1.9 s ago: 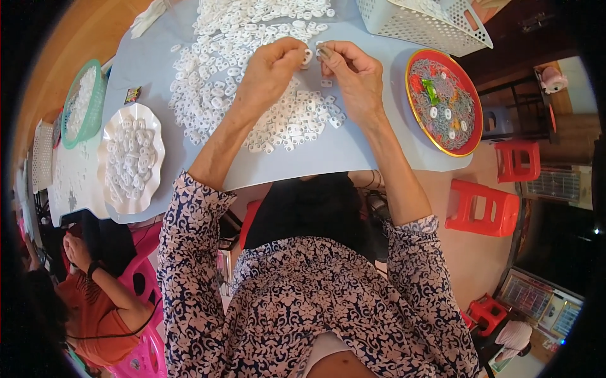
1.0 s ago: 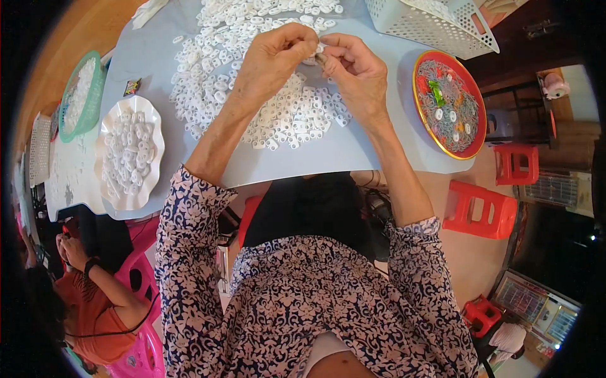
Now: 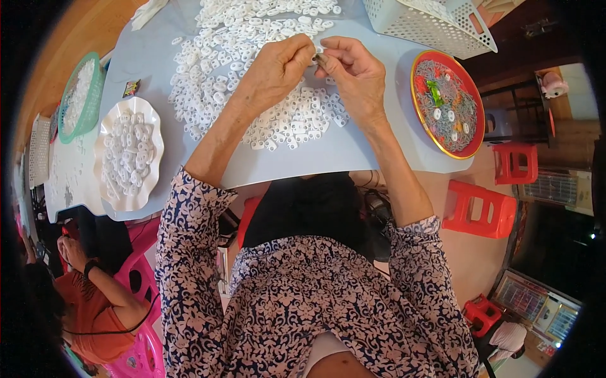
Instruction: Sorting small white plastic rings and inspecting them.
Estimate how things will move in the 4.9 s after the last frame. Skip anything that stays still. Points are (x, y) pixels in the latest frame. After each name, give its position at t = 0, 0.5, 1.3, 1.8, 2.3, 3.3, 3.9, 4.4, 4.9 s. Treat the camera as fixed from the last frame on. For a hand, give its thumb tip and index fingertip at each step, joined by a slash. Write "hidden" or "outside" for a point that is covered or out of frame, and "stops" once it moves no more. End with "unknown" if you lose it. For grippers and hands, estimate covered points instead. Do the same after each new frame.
white oval plastic cap: (318, 51) (319, 59) (319, 60) (322, 64) (319, 61) hidden hidden hidden hidden
white oval plastic base: (319, 54) (319, 61) (319, 64) (322, 67) (319, 64) hidden hidden hidden hidden
left hand: (311, 50)/(306, 60) (311, 50)/(309, 65) (311, 52)/(313, 72) (315, 58)/(316, 68) (311, 53)/(308, 72) (265, 21)/(276, 24) (291, 38)/(296, 45) (304, 45)/(310, 57) (308, 49)/(305, 64)
right hand: (322, 59)/(323, 42) (313, 68)/(319, 50) (313, 69)/(317, 57) (315, 71)/(321, 59) (324, 59)/(318, 53) (333, 42)/(333, 39) (316, 58)/(317, 52) (322, 38)/(315, 38) (339, 75)/(336, 67)

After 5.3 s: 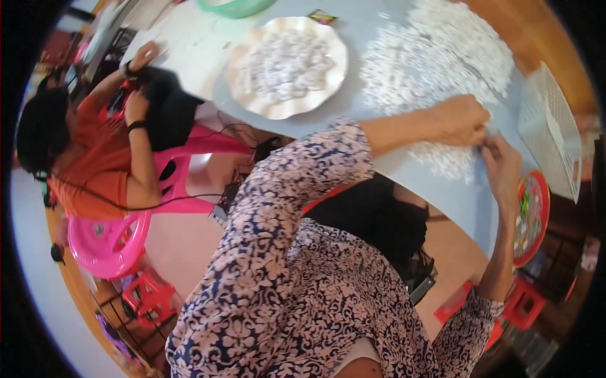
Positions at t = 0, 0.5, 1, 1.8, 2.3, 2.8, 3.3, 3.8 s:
white plastic piece with metal inserts: (485, 130) (494, 115) hidden hidden hidden hidden (486, 105) hidden
left hand: (481, 132)/(472, 127) (485, 125)/(477, 122) (493, 124)/(490, 124) (496, 124)/(491, 124) (497, 126)/(493, 125) (485, 110)/(481, 115) (480, 107)/(478, 114) (480, 116)/(476, 123)
right hand: (488, 146)/(490, 142) (498, 121)/(498, 113) (506, 128)/(506, 120) (507, 127)/(505, 121) (508, 130)/(504, 121) (492, 120)/(489, 118) (513, 133)/(509, 131) (499, 146)/(499, 142)

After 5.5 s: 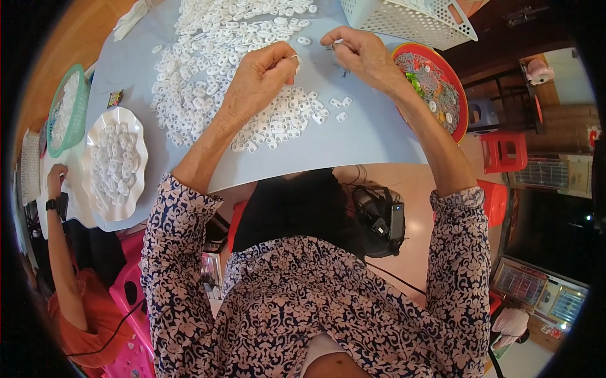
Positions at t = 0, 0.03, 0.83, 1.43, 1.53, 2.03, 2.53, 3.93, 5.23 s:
white plastic piece with metal inserts: (296, 61) (296, 62) (297, 61) (299, 60) (297, 62) (300, 66) (301, 64) (304, 60) (314, 53)
right hand: (339, 51)/(327, 47) (339, 50)/(327, 46) (335, 65)/(335, 63) (316, 67)/(316, 63) (311, 62)/(307, 59) (311, 61)/(308, 52) (312, 59)/(310, 50) (312, 55)/(307, 61) (318, 54)/(313, 51)

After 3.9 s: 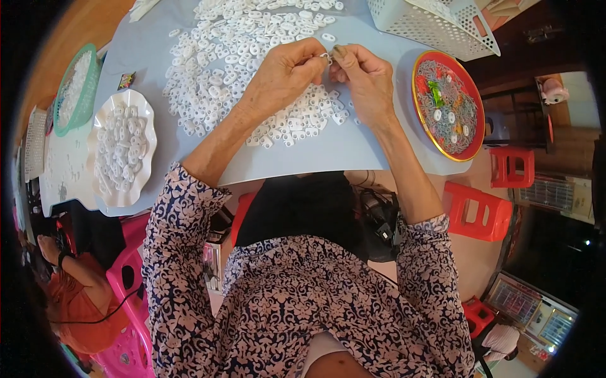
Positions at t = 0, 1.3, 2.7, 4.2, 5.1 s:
white plastic piece with metal inserts: (327, 58) (337, 51) (325, 55) (326, 63) hidden
left hand: (320, 61)/(319, 71) (313, 56)/(310, 59) (315, 49)/(313, 66) (319, 57)/(310, 73) (288, 26)/(296, 35)
right hand: (336, 53)/(329, 59) (342, 53)/(336, 49) (326, 63)/(327, 46) (330, 61)/(326, 57) (359, 52)/(359, 51)

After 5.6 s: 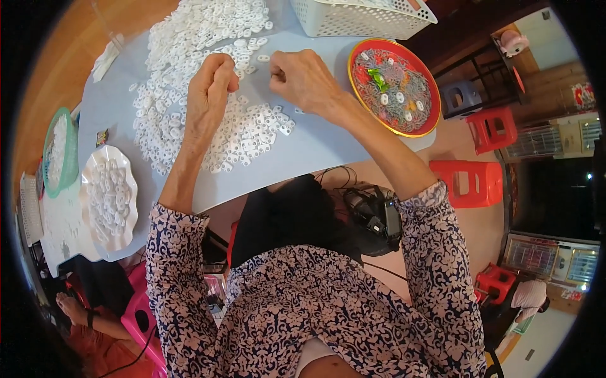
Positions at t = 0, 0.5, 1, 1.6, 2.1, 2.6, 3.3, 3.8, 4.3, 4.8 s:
white oval plastic ring: hidden hidden hidden (251, 82) (254, 69) (253, 77) stops
left hand: (228, 63)/(235, 68) (242, 60)/(244, 59) (253, 81)/(256, 73) (249, 73)/(249, 75) (247, 76)/(255, 80) (236, 76)/(242, 75) (247, 107)/(256, 98) (245, 76)/(256, 82) (249, 78)/(253, 95) (253, 80)/(256, 96)
right hand: (280, 79)/(283, 74) (288, 80)/(289, 72) (289, 81)/(289, 73) (261, 83)/(255, 79) (262, 77)/(259, 76) (265, 74)/(260, 72) (265, 76)/(259, 71) stops

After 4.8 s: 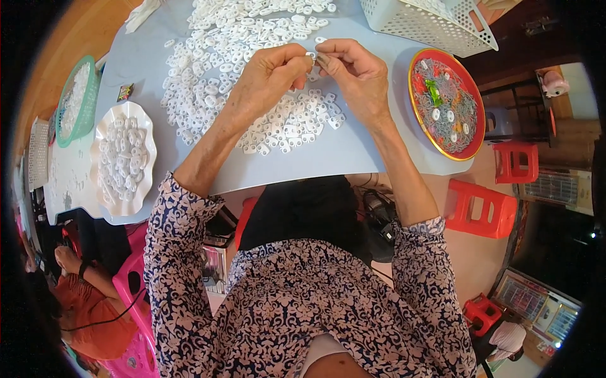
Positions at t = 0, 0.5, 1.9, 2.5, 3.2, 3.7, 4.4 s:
white plastic piece with metal inserts: (311, 56) (315, 58) (314, 57) (318, 60) (320, 57) (337, 50) (331, 48)
left hand: (306, 62)/(306, 78) (316, 66)/(316, 81) (314, 65)/(315, 84) (317, 67)/(316, 81) (317, 62)/(322, 76) (295, 51)/(298, 52) (300, 47)/(305, 44)
right hand: (322, 58)/(318, 50) (326, 55)/(321, 60) (328, 57)/(321, 59) (326, 55)/(319, 62) (328, 53)/(325, 59) (341, 49)/(336, 50) (335, 54)/(329, 49)

